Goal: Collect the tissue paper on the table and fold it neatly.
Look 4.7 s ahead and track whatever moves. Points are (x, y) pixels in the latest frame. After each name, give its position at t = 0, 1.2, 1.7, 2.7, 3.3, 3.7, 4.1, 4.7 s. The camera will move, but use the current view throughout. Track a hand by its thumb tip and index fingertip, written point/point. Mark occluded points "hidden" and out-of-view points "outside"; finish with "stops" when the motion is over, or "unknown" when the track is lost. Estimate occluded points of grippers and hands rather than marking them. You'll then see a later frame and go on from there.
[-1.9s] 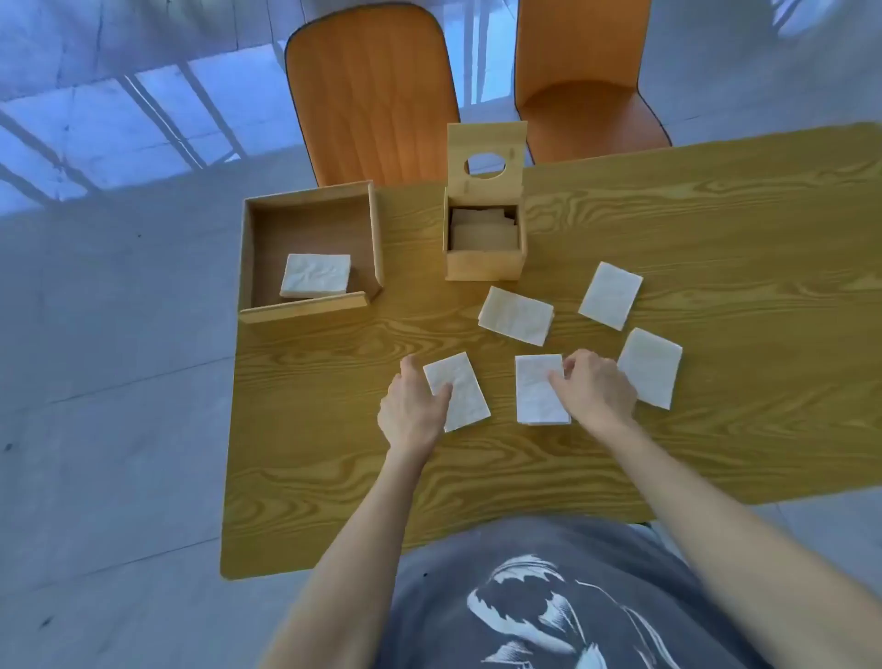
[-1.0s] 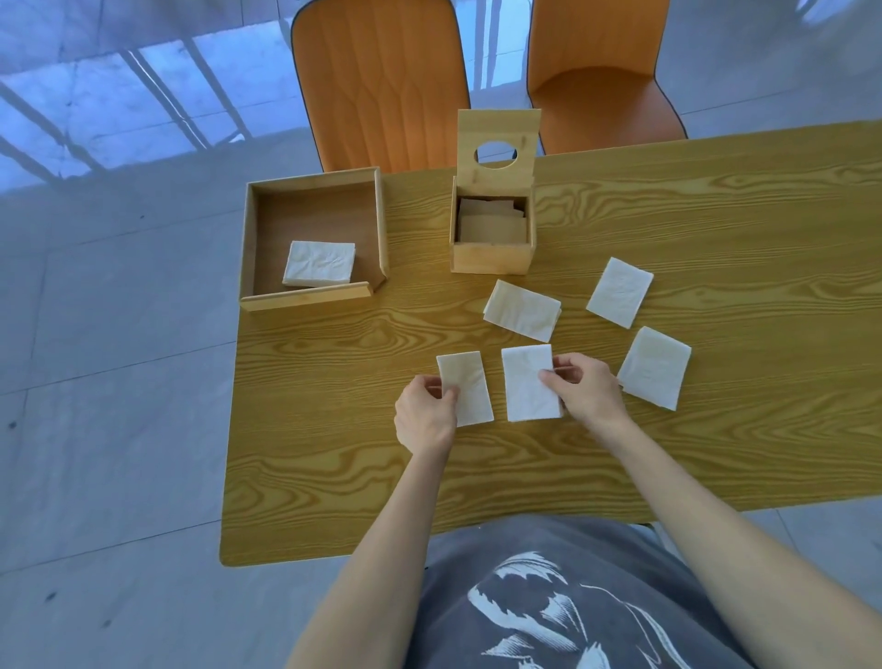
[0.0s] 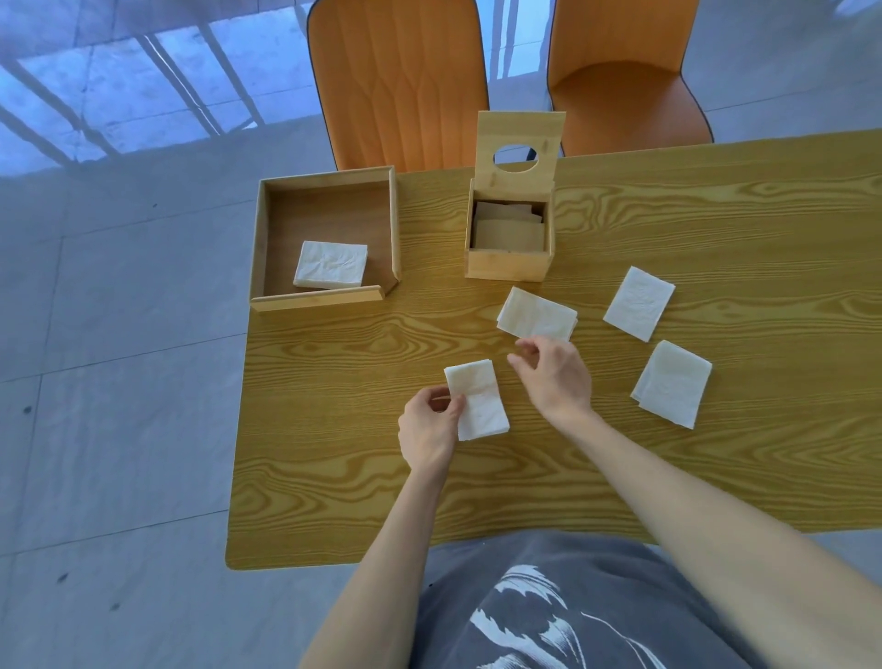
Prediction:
folded white tissue: (477, 401) (478, 400) (470, 397) (545, 387) stops
folded white tissue: (536, 316) (538, 357) (481, 391) (546, 386) (550, 382) (548, 381) hidden hidden
folded white tissue: (673, 383) (673, 383) (673, 383) (673, 383) (656, 377) (616, 355) (558, 375) (556, 383)
left hand: (460, 391)/(452, 390) (453, 389)/(447, 389) (446, 381)/(458, 394) (530, 382)/(516, 377) (534, 375)/(521, 372) stops
right hand: (511, 352)/(522, 342) (551, 355)/(552, 351) (493, 385)/(500, 385) (684, 380)/(715, 394) (669, 375)/(686, 376) (627, 347)/(621, 356) (566, 364)/(568, 356) (573, 355)/(590, 351)

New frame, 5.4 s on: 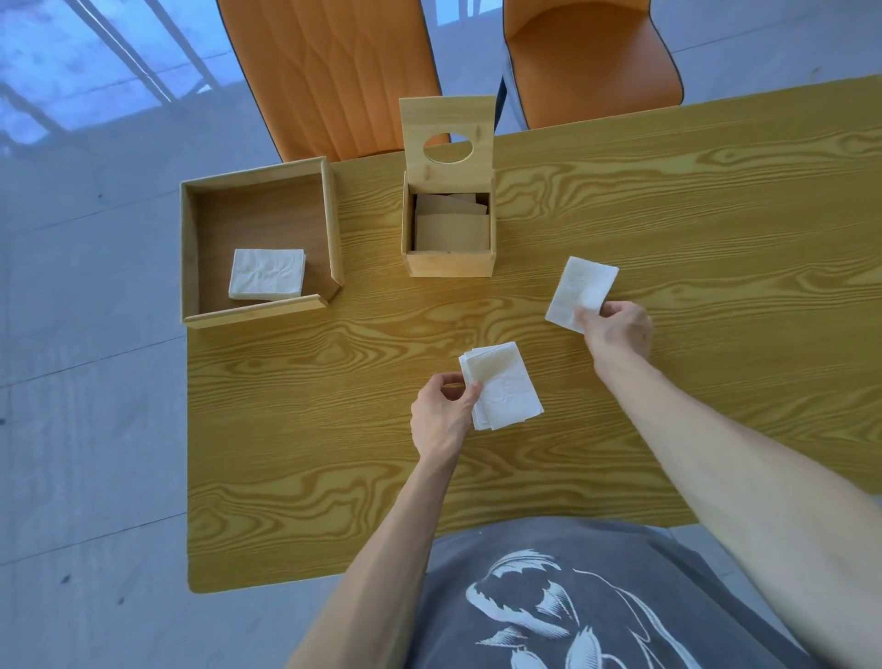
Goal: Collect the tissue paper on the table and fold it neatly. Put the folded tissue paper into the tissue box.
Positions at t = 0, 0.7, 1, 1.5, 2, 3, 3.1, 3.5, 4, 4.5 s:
folded white tissue: (499, 388) (492, 395) (495, 391) (496, 390) (494, 392) (474, 395) (477, 396) (470, 343) (447, 202) (449, 218)
folded white tissue: (582, 292) (515, 365) (503, 386) (499, 387) hidden hidden hidden hidden hidden hidden
left hand: (479, 377)/(466, 378) (478, 379)/(466, 379) (479, 379)/(466, 379) (482, 377)/(468, 380) (479, 401)/(477, 394) (455, 415)/(457, 385) (454, 411)/(456, 389) (446, 347)/(438, 325) (414, 198)/(412, 193) (416, 194)/(408, 203)
right hand: (581, 306)/(589, 315) (530, 378)/(538, 369) (517, 393)/(525, 390) (514, 384)/(524, 372) (493, 399)/(509, 369) (495, 409)/(494, 383) (499, 406)/(497, 384) (494, 349)/(495, 328) (472, 201)/(472, 180) (470, 197)/(477, 198)

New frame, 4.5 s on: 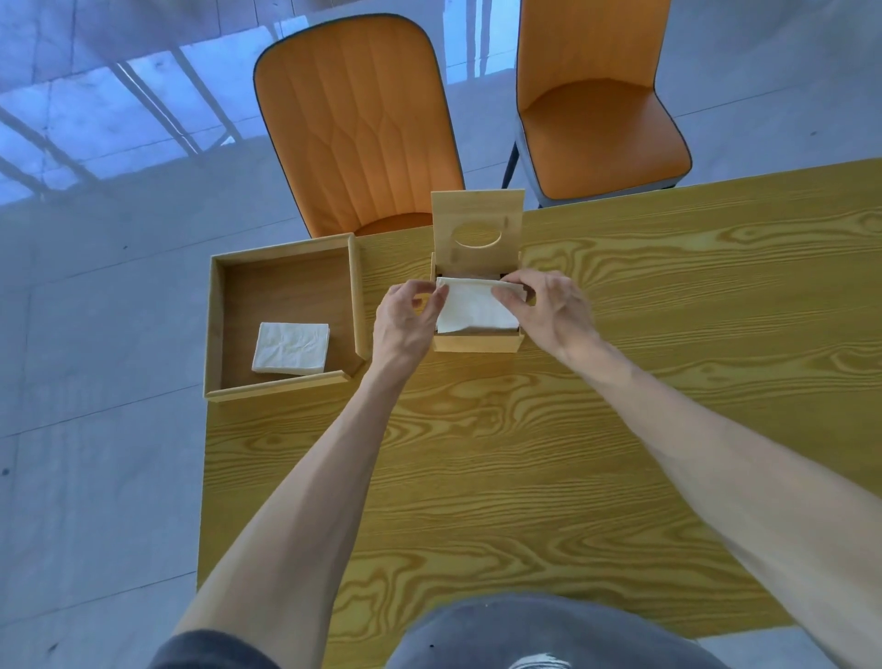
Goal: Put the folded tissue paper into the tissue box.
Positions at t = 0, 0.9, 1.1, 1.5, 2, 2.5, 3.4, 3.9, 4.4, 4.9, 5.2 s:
stack of white tissues: (291, 348) (291, 348) (291, 348) (291, 348) (291, 348) (287, 349) (284, 355) (282, 356) (289, 343) (411, 309) (469, 299)
left hand: (445, 282)/(435, 287) (442, 295)/(419, 278) (441, 306)/(417, 286) (427, 303)/(413, 310) (292, 341)/(282, 336) (263, 343)/(233, 326) (273, 367)/(260, 346) (274, 381)/(271, 346) (273, 354)/(264, 337) (385, 303)/(370, 289) (434, 275)/(428, 276)
right hand: (499, 285)/(504, 282) (491, 285)/(505, 280) (490, 286)/(506, 279) (502, 286)/(507, 275) (367, 314)/(362, 309) (310, 357)/(295, 337) (308, 353)/(302, 302) (309, 349)/(299, 333) (322, 334)/(313, 322) (441, 296)/(448, 280) (499, 274)/(503, 269)

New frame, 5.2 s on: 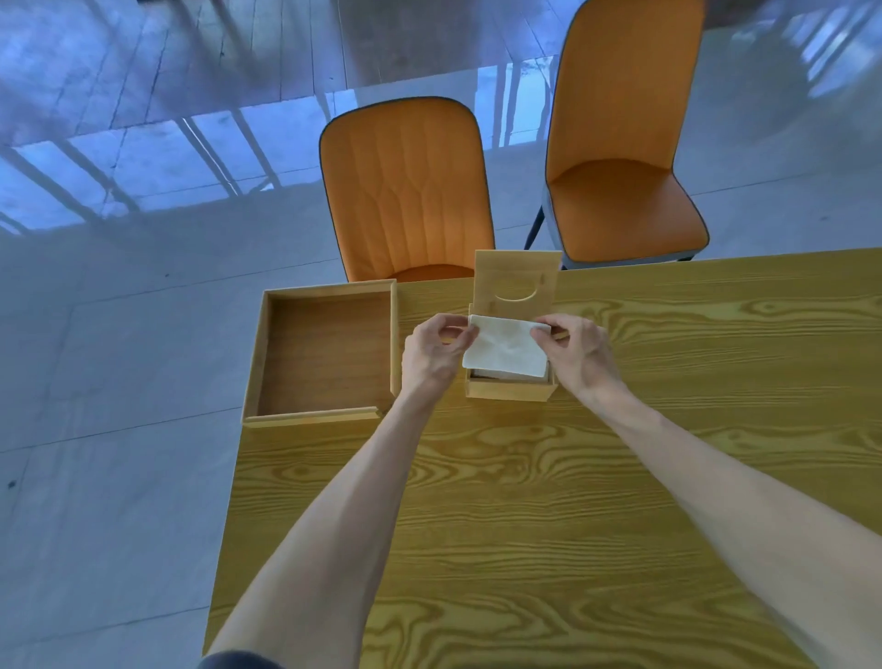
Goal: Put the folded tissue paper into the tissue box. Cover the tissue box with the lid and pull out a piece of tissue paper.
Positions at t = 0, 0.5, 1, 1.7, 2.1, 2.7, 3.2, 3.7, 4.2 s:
wooden tissue box lid: (515, 284) (515, 284) (515, 284) (512, 311) (517, 308) (514, 344) (512, 346) (504, 347) (504, 347)
left hand: (476, 322)/(468, 322) (483, 325)/(474, 328) (482, 334)/(458, 304) (470, 334)/(472, 314) (471, 295)/(463, 307) (477, 357)/(466, 345) (476, 365)/(465, 343) (493, 366)/(463, 342) (492, 367)/(463, 343)
right hand: (536, 326)/(539, 322) (537, 326)/(541, 326) (536, 325)/(559, 298) (554, 330)/(554, 301) (564, 286)/(558, 306) (547, 354)/(558, 333) (545, 365)/(558, 334) (496, 345)/(512, 336) (521, 337)/(515, 349)

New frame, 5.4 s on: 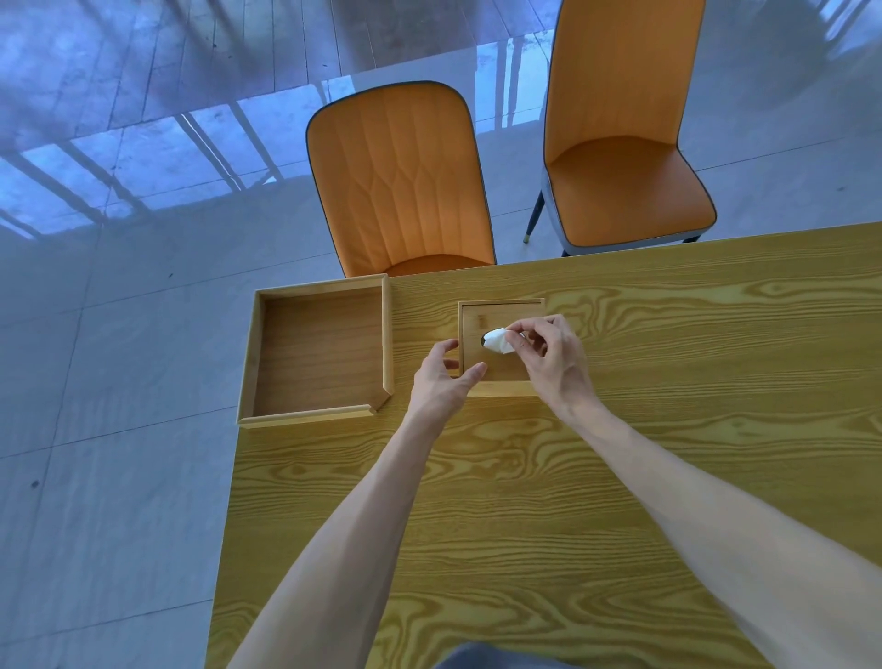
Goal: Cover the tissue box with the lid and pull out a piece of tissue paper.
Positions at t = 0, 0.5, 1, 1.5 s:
right hand: (509, 332)/(509, 334) (518, 330)/(517, 329) (499, 328)/(507, 322) (525, 308)/(516, 302)

